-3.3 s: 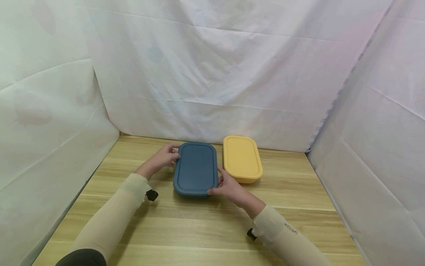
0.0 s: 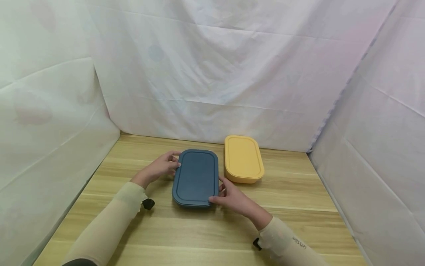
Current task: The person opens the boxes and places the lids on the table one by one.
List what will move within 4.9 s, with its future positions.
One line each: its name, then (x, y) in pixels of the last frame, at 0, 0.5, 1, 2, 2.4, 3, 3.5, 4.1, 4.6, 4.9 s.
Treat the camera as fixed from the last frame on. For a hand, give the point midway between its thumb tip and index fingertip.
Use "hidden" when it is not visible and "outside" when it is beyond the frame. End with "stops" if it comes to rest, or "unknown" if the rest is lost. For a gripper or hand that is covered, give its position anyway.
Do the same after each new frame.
left hand: (181, 159) (180, 159) (181, 159) (182, 158) (188, 154) (193, 154) (195, 157) stops
right hand: (214, 187) (210, 186) (205, 187) stops

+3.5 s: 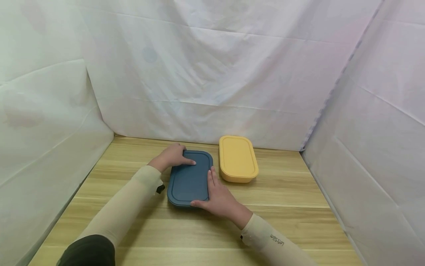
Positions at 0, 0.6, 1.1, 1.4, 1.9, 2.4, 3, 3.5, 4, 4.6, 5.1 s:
left hand: (190, 157) (190, 158) (189, 158) (189, 158) (189, 158) (189, 159) (189, 158) (189, 158) (185, 152) (181, 154) (180, 155)

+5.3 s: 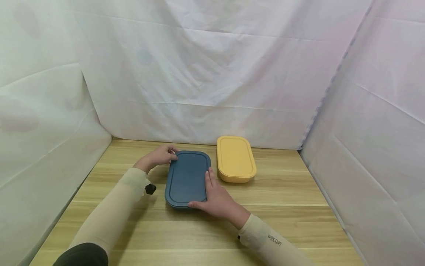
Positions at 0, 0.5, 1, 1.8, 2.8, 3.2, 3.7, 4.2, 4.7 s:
blue box lid: (188, 177) (188, 177) (188, 177) (188, 177) (188, 177) (188, 177) (189, 175) (185, 173) (180, 169)
left hand: (178, 155) (178, 154) (178, 154) (177, 154) (175, 153) (175, 153) (174, 152) (170, 148) (163, 146)

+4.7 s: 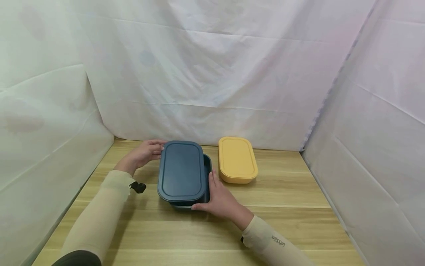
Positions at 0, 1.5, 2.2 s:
blue box lid: (182, 170) (174, 165) (167, 158)
left hand: (165, 146) (155, 140) (149, 131)

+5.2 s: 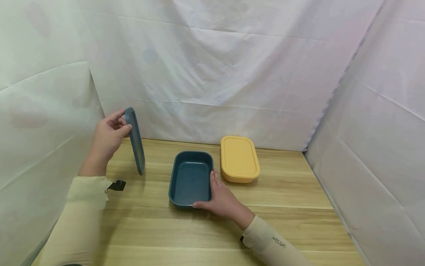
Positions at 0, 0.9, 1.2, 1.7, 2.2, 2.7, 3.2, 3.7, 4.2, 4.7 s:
blue box lid: (135, 140) (125, 144) (123, 145) (121, 150) (121, 154) (124, 156) (125, 158) (127, 158) (130, 158) (134, 159)
left hand: (126, 116) (121, 118) (122, 119) (122, 121) (124, 123) (128, 126) (130, 127) (133, 128) (137, 131) (144, 133)

